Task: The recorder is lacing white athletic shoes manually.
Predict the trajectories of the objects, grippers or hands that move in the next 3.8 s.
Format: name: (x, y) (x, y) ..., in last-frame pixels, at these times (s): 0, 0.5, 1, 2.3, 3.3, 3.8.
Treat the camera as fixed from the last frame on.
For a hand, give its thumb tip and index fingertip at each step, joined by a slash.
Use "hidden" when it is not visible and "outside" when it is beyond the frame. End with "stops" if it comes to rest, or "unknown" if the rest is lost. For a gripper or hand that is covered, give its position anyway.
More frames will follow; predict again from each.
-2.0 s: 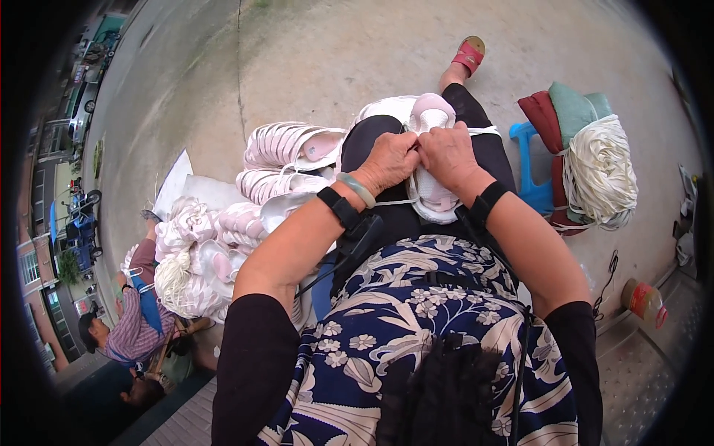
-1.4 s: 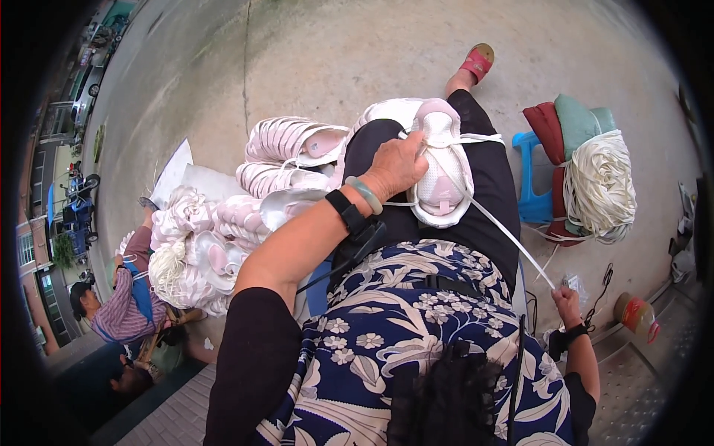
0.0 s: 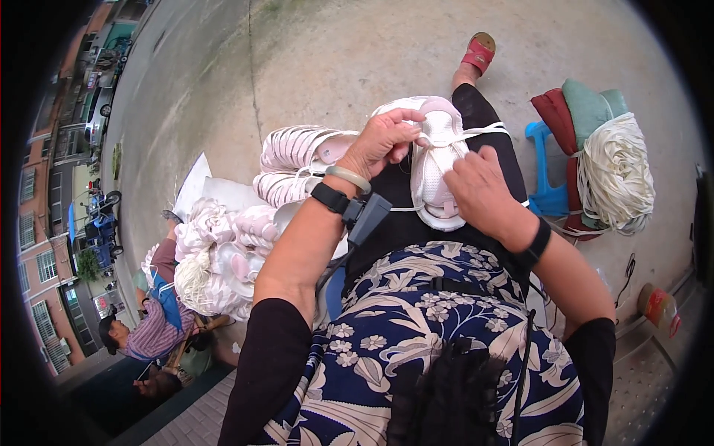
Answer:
white flat shoelace: (441, 143) (445, 142) (455, 148) (436, 144) (451, 149) (460, 151)
left hand: (417, 130)/(423, 119) (420, 142)/(418, 142) (444, 159)/(440, 149) (282, 240)/(282, 237) (425, 207)/(420, 206) (442, 220)/(443, 230)
right hand: (457, 192)/(457, 188) (488, 182)/(490, 178) (460, 164)/(461, 152) (450, 191)/(457, 165) (456, 185)/(467, 162) (456, 186)/(467, 163)

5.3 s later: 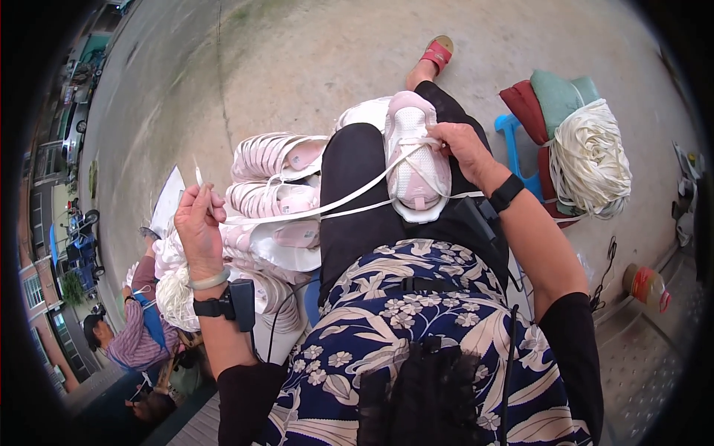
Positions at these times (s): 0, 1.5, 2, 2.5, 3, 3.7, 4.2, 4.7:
white and pink shoe upper: (416, 157) (420, 166) (420, 166) (420, 166) (420, 166) (420, 166) (405, 150) (402, 162)
white flat shoelace: (411, 148) (424, 152) (412, 134) (410, 130) (398, 133) (486, 197) (433, 170) (416, 175)
left hand: (206, 188)/(210, 185) (359, 143)/(368, 146) (403, 145)/(413, 151) (399, 146)/(410, 151) (412, 150)/(408, 126) (462, 253)/(446, 256) (457, 240)/(439, 251) (493, 340)/(464, 324)
right hand: (432, 128)/(431, 140) (671, 108)/(660, 86) (417, 129)/(403, 133) (414, 134)/(399, 137) (405, 140)/(401, 143) (504, 108)/(507, 109) (405, 130)/(425, 122) (413, 127)/(429, 124)

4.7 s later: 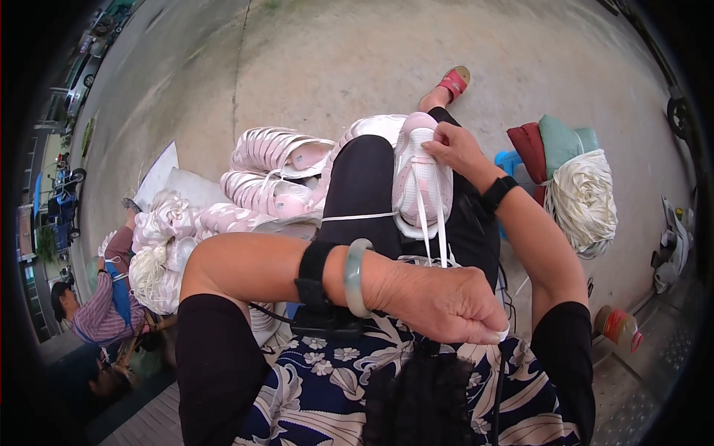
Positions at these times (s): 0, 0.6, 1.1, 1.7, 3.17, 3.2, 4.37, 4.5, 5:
white and pink shoe upper: (423, 175) (408, 185) (412, 179) (412, 179) (425, 174) stops
white flat shoelace: (430, 190) (428, 193) (432, 189) (429, 190) (424, 170) stops
left hand: (497, 343)/(470, 329) (496, 342)/(476, 326) (490, 346)/(472, 329) (490, 358)/(472, 341) (404, 205)/(409, 171) (406, 206)/(410, 171) (384, 180)/(385, 177) (361, 183)/(365, 180) (178, 194)/(182, 184)
right hand: (426, 147)/(440, 146) (445, 172)/(446, 177) (430, 178)/(444, 182) (438, 171)/(442, 170) (436, 205)/(447, 173) (434, 202)/(446, 172) (465, 190)/(464, 186) (483, 202)/(484, 198) (612, 273)/(614, 265)

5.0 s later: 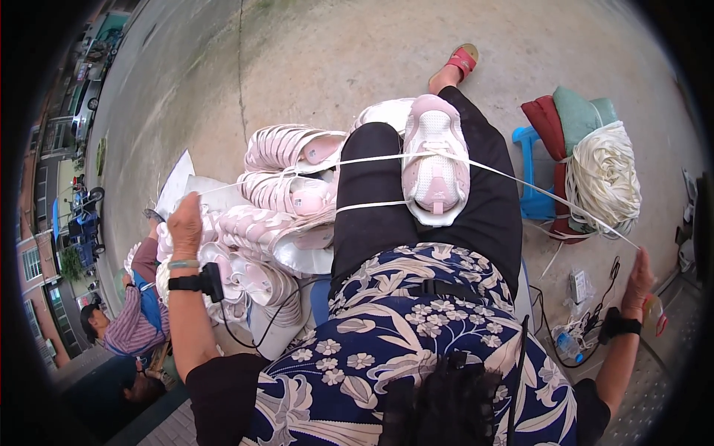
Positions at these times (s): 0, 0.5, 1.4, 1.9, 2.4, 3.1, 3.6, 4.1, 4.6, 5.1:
left hand: (191, 205)/(194, 195) (283, 185)/(284, 193) (402, 149)/(401, 161) (407, 163)/(406, 169) (408, 137)/(405, 138) (406, 153)/(406, 157) (406, 152)/(405, 156) (415, 149)/(409, 151) (428, 173)/(415, 142) (417, 166)/(407, 163)
right hand: (638, 255)/(640, 247) (564, 203)/(568, 209) (474, 138)/(468, 143) (462, 157)/(465, 158) (462, 142)/(465, 145) (459, 146)/(463, 150) (453, 153)/(453, 149) (462, 157)/(472, 160) (442, 164)/(439, 158) (426, 161)/(427, 158)

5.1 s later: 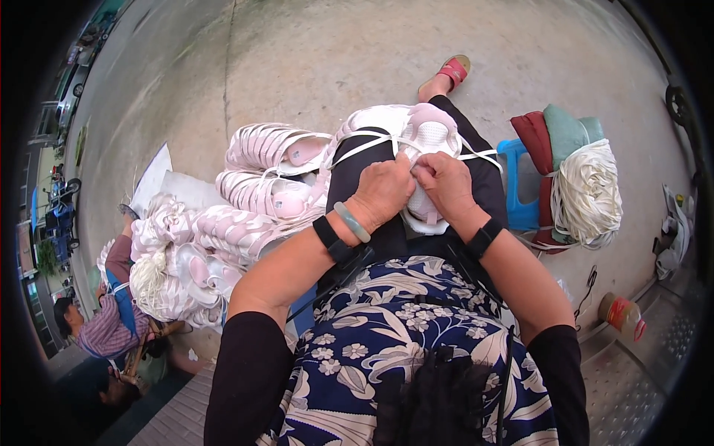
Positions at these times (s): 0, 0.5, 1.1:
white flat shoelace: (419, 153) (423, 153) (433, 159)
left hand: (410, 174)/(400, 170) (409, 171)/(405, 167) (401, 166)/(410, 151)
right hand: (419, 169)/(420, 166) (414, 169)/(416, 166) (460, 201)/(465, 203)

